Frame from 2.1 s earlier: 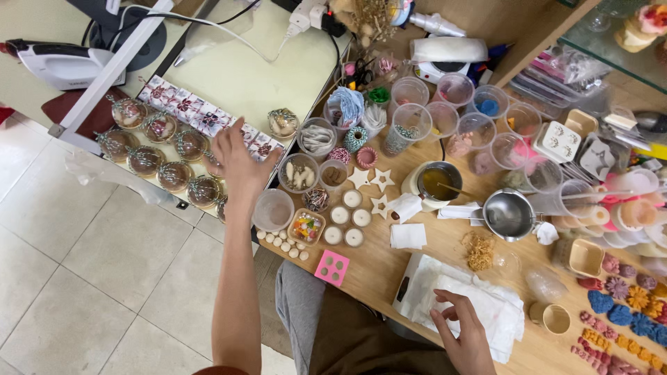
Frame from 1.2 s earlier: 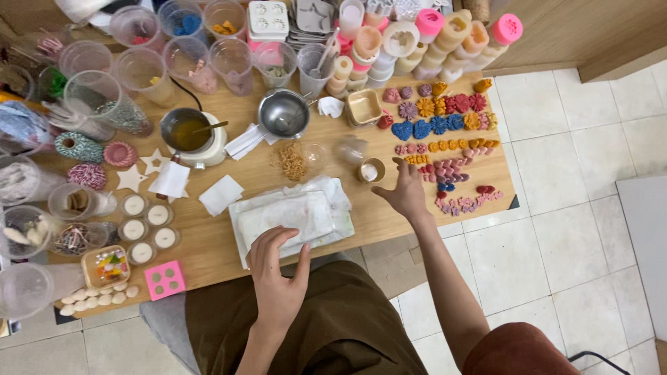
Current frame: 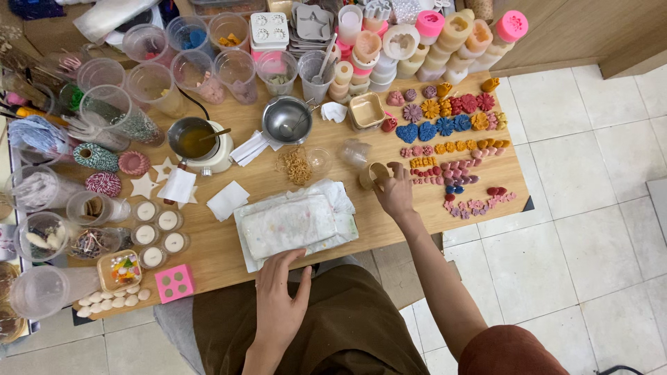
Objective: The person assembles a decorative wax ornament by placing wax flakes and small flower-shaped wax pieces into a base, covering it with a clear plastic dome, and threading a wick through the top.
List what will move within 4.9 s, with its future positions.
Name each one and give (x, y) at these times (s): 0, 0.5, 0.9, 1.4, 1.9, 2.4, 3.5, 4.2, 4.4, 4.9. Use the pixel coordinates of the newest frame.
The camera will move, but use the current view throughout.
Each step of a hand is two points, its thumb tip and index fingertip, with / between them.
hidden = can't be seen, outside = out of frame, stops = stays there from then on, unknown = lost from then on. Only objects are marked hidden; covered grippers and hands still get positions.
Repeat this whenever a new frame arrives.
round kraft paper cup: (376, 175) (372, 180) (325, 196) (296, 226) (302, 224) stops
white round foam pad: hidden hidden hidden outside outside outside (471, 35) (406, 151) (394, 154) (336, 202)
white round foam pad: hidden hidden hidden hidden hidden hidden (458, 33) (399, 149) (388, 157) (386, 157)
left hand: (309, 270)/(301, 252) (310, 272)/(304, 254) (306, 268)/(298, 253) (271, 267)/(256, 254) (348, 214)/(342, 199) (458, 126)/(465, 106) (425, 182)/(425, 166) (359, 274)/(354, 255) (348, 277)/(346, 259) (286, 261)/(263, 240)
right hand: (374, 188)/(376, 177) (372, 189)/(376, 184) (335, 217)/(332, 209) (308, 252)/(308, 225) (404, 158)/(412, 135) (469, 13)/outside (450, 52)/(475, 26) (394, 161)/(410, 139) (385, 167)/(398, 144) (331, 214)/(340, 184)

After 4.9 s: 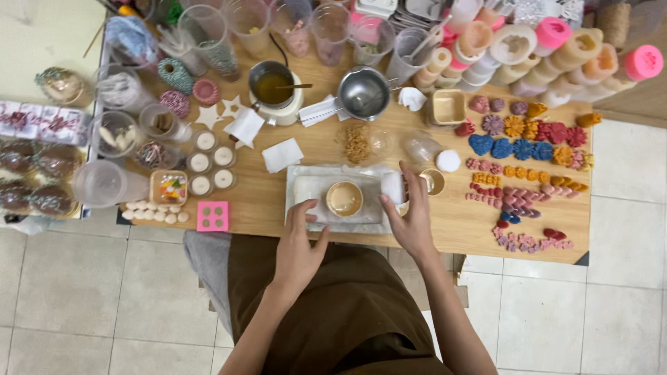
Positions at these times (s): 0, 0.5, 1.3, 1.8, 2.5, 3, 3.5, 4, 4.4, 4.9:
white round foam pad: (393, 189) (340, 205) (338, 200) stops
clump of tan crinkled shreds: (356, 143) (356, 143) (356, 143) (356, 143) (348, 145) (391, 131) (366, 182) hidden hidden hidden
left hand: (329, 228)/(314, 201) (343, 233)/(322, 191) (338, 224)/(336, 199) (335, 217)/(336, 207) (321, 233)/(304, 210) (316, 164)/(321, 152) (357, 161)/(374, 142) (362, 181)/(404, 177) (359, 171)/(394, 150) (358, 173)/(401, 162)
right hand: (383, 198)/(402, 172) (336, 222)/(345, 205) (341, 222)/(345, 207) (358, 202)/(357, 189) (348, 151)/(339, 141) (400, 126)/(384, 111) (362, 193)/(375, 155) (383, 178)/(370, 152) (345, 215)/(339, 183) (334, 226)/(329, 192)

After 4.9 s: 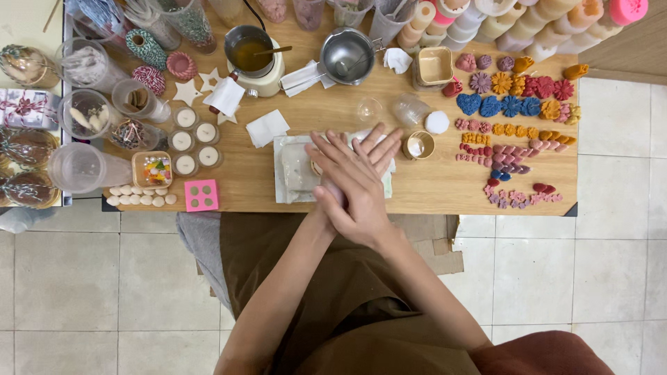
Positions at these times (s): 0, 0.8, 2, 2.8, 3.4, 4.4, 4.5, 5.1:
round kraft paper cup: (316, 166) (316, 166) hidden hidden hidden (333, 164) stops
left hand: (342, 134)/(386, 122) (347, 166)/(364, 140) (337, 165)/(333, 155) (340, 161)/(320, 147) (334, 161)/(333, 155) (322, 168)/(322, 149) (319, 169)/(317, 148) (322, 169)/(321, 163)
right hand: (320, 188)/(312, 152) (358, 194)/(344, 134) (359, 170)/(357, 147) (353, 166)/(349, 153) (346, 160)/(345, 148) (336, 166)/(339, 149) (341, 167)/(348, 144) (340, 166)/(340, 154)

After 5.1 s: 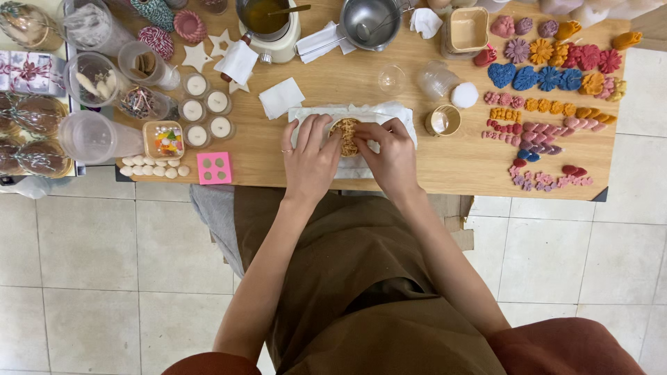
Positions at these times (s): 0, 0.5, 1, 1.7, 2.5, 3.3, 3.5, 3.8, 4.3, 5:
left hand: (336, 141)/(335, 135) (323, 137)/(313, 124) (327, 136)/(324, 134) (338, 146)/(339, 140) (342, 148)/(335, 148) (346, 154)/(344, 147) (342, 154)/(346, 141) (337, 147)/(341, 141) (345, 144)/(348, 135) (337, 153)/(321, 134)
right hand: (356, 140)/(357, 126) (379, 141)/(382, 130) (368, 141)/(370, 131) (357, 143)/(355, 136) (355, 146)/(355, 132) (357, 145)/(360, 138) (356, 146)/(357, 135) (354, 151)/(353, 136) (378, 141)/(376, 126) (359, 155)/(359, 132)

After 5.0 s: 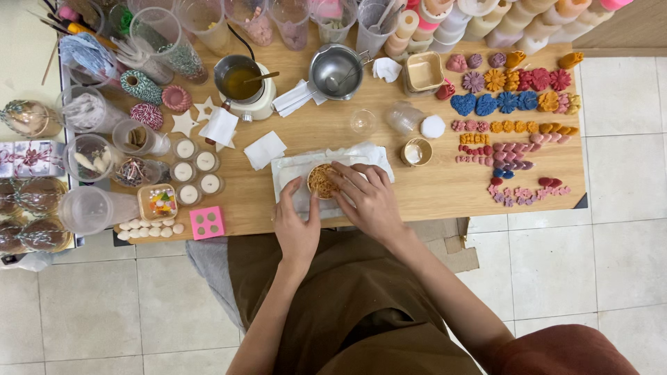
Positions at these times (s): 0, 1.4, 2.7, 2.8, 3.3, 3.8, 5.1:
small purple wax flower: (475, 60) (475, 60) (478, 51) (494, 39) (365, 151) (320, 180) (319, 181)
left hand: (316, 195)/(299, 179) (361, 200)/(345, 188) (371, 209)/(370, 190) (365, 209)/(364, 189) (314, 200)/(295, 175) (322, 203)/(301, 178) (311, 201)/(303, 189)
right hand: (336, 194)/(332, 173) (419, 152)/(428, 128) (473, 55)/(487, 44) (487, 44)/(503, 38) (369, 162)/(373, 139) (321, 192)/(323, 171) (319, 193)/(319, 169)

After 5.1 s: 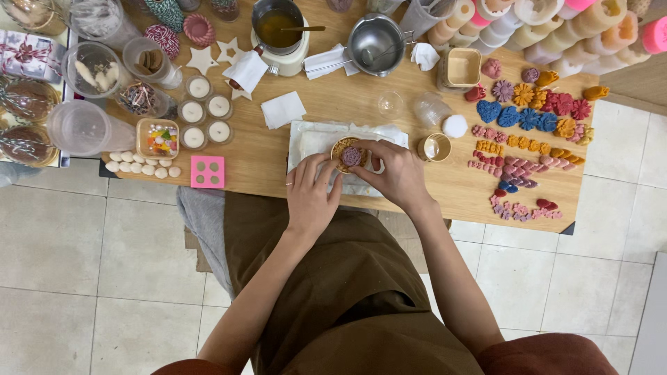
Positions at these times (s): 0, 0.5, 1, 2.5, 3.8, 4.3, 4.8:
round kraft paper cup: (349, 155) (361, 157) (361, 157) (361, 157) (361, 157) (361, 157) (379, 161)
clump of tan crinkled shreds: (345, 154) (358, 156) (358, 156) (358, 156) (358, 156) (358, 156) (376, 161)
small purple wax flower: (351, 156) (363, 159) (363, 159) (363, 159) (363, 159) (363, 159) (382, 161)
left hand: (340, 176)/(335, 161) (340, 180)/(324, 150) (319, 172)/(308, 156) (145, 56)/(140, 49) (358, 180)/(351, 164) (366, 183)/(348, 150) (379, 185)/(367, 137)
right hand: (352, 169)/(357, 143) (357, 177)/(367, 137) (423, 165)/(423, 164) (420, 150)/(422, 136) (390, 177)/(390, 170) stops

